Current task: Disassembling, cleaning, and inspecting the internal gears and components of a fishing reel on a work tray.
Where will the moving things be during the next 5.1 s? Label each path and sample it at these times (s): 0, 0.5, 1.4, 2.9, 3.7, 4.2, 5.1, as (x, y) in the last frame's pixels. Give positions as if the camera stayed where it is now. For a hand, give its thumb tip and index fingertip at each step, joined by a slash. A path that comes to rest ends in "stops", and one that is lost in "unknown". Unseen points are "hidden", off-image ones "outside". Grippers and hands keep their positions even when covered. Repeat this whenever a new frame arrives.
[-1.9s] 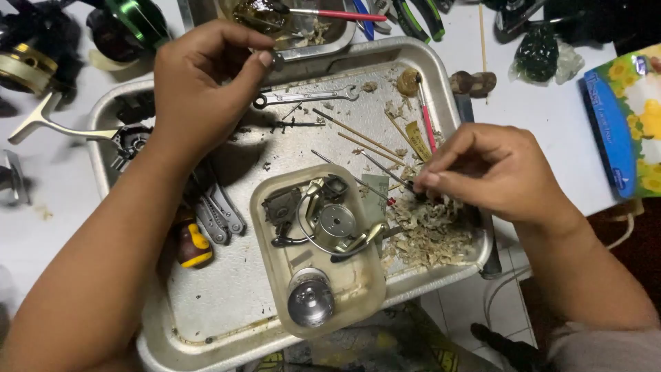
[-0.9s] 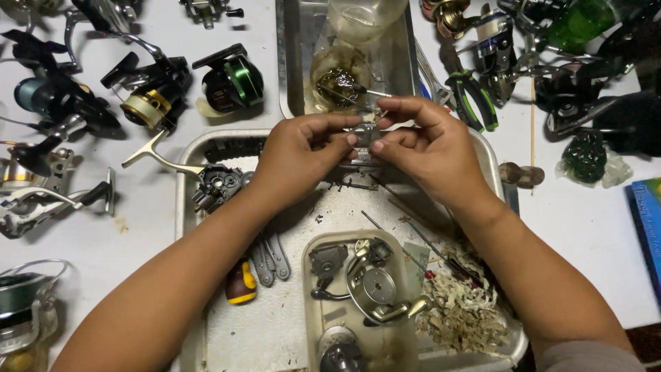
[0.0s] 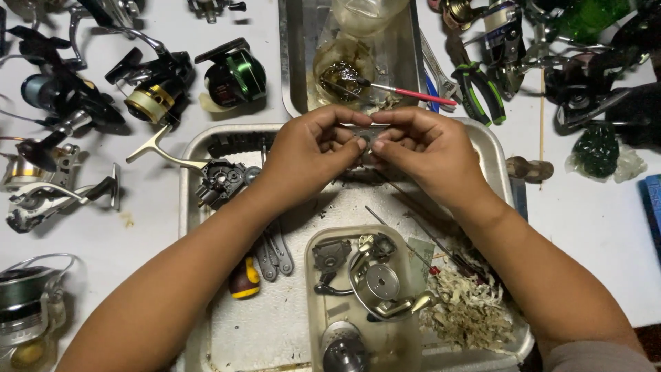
small dark scrap of sandpaper: hidden hidden hidden (369, 127) hidden hidden (359, 138)
left hand: (360, 146)/(367, 120) (358, 150)/(367, 122) (358, 134)/(362, 116) (357, 139)/(364, 143) (361, 146)/(371, 125) (366, 146)/(375, 139) (361, 147)/(362, 136)
right hand: (375, 148)/(376, 112) (378, 137)/(379, 116) (388, 131)/(388, 119) (381, 136)/(377, 159) (379, 136)/(375, 156) (381, 136)/(380, 158) (379, 136)/(374, 153)

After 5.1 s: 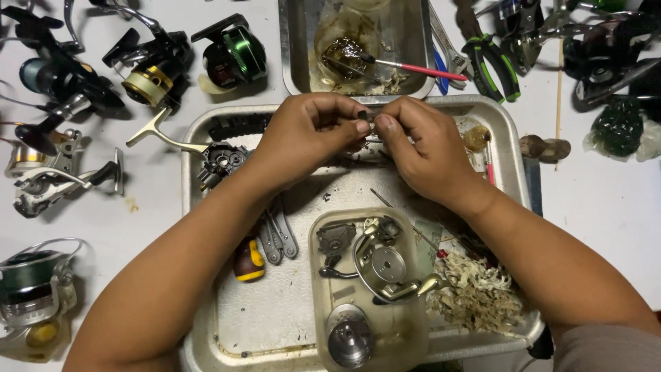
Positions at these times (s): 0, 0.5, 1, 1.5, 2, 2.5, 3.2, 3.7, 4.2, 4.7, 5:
small grey metal reel part: (372, 122) (372, 119) (376, 107) (375, 116) (375, 122) (375, 121) (373, 118) (371, 109) (373, 126) stops
right hand: (383, 113)/(379, 131) (384, 109)/(381, 127) (380, 110)/(380, 119) (384, 117)/(379, 133) (382, 118)/(380, 136) (382, 117)/(380, 132) (379, 118)/(375, 136) (384, 113)/(377, 128) (380, 123)/(380, 138) (379, 124)/(377, 136) (373, 130)/(375, 143)

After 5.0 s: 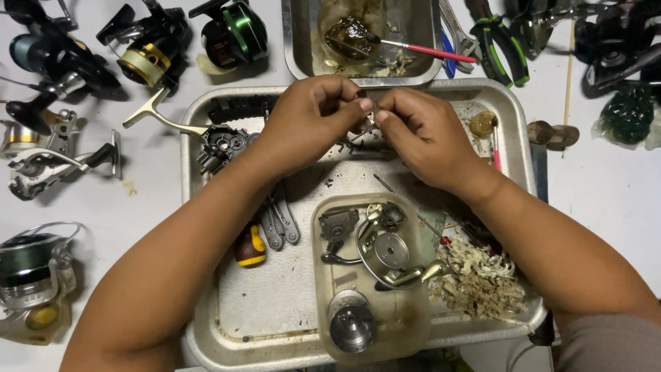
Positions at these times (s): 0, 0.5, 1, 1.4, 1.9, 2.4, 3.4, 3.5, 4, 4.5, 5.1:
small grey metal reel part: (374, 109) (376, 95) (378, 107) (377, 105) (379, 101) (380, 106) (385, 99) (382, 104) (384, 99) (381, 103) (381, 106)
left hand: (362, 104)/(367, 107) (367, 93)/(364, 91) (372, 111)/(364, 111) (373, 105)/(355, 119) (376, 102)/(363, 113) (376, 109)/(359, 117) (378, 107)/(367, 115) (375, 102)/(358, 117) (380, 107)/(369, 118) (374, 103)/(370, 119) (377, 115)/(375, 107)
right hand: (378, 112)/(379, 126) (378, 107)/(379, 106) (386, 102)/(390, 116) (384, 102)/(390, 118) (386, 100)/(385, 114) (384, 104)/(398, 126) (389, 102)/(398, 126) (389, 103)/(400, 128) (390, 102)/(402, 126) (386, 107)/(394, 131) (386, 109)/(402, 132)

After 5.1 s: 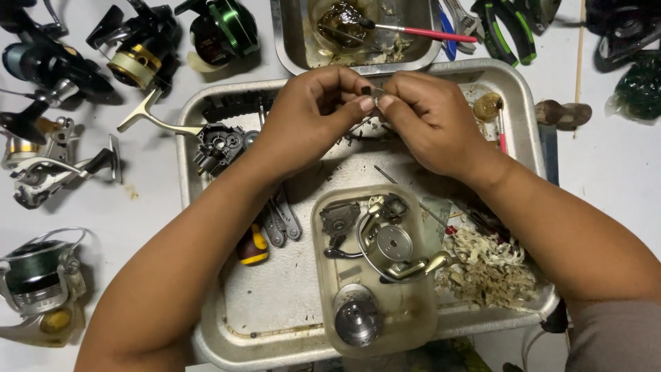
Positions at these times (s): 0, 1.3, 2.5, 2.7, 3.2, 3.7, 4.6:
small grey metal reel part: (377, 96) (387, 84) (378, 93) (381, 90) (378, 96) (380, 95) (375, 101)
left hand: (373, 105)/(371, 97) (366, 95)/(374, 92) (367, 89)/(356, 111) (372, 95)/(363, 105) (368, 96)/(361, 103) (366, 91)/(362, 107) (366, 100)/(358, 109)
right hand: (382, 99)/(400, 122) (404, 77)/(404, 102) (381, 98)/(387, 121) (384, 93)/(388, 116) (385, 93)/(383, 119) (379, 98)/(378, 130) (376, 100)/(388, 130)

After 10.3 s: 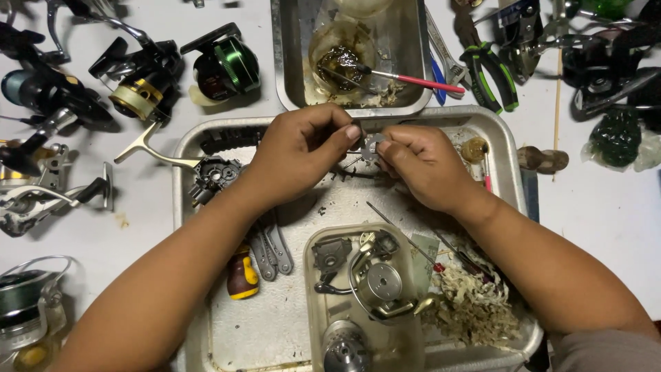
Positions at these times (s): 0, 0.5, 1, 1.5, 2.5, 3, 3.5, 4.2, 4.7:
left hand: (356, 130)/(357, 140) (359, 138)/(358, 154) (353, 131)/(354, 137) (358, 145)/(357, 149) (356, 141)/(359, 137) (351, 133)/(356, 137) (356, 139)/(358, 137) (354, 141)/(361, 136) (351, 138)/(353, 145)
right hand: (381, 141)/(390, 172) (378, 150)/(399, 177) (363, 145)/(373, 174) (371, 145)/(387, 173) (368, 149)/(375, 171) (365, 152)/(371, 175) (369, 143)/(374, 170) (375, 142)/(373, 168) (366, 147)/(370, 175)

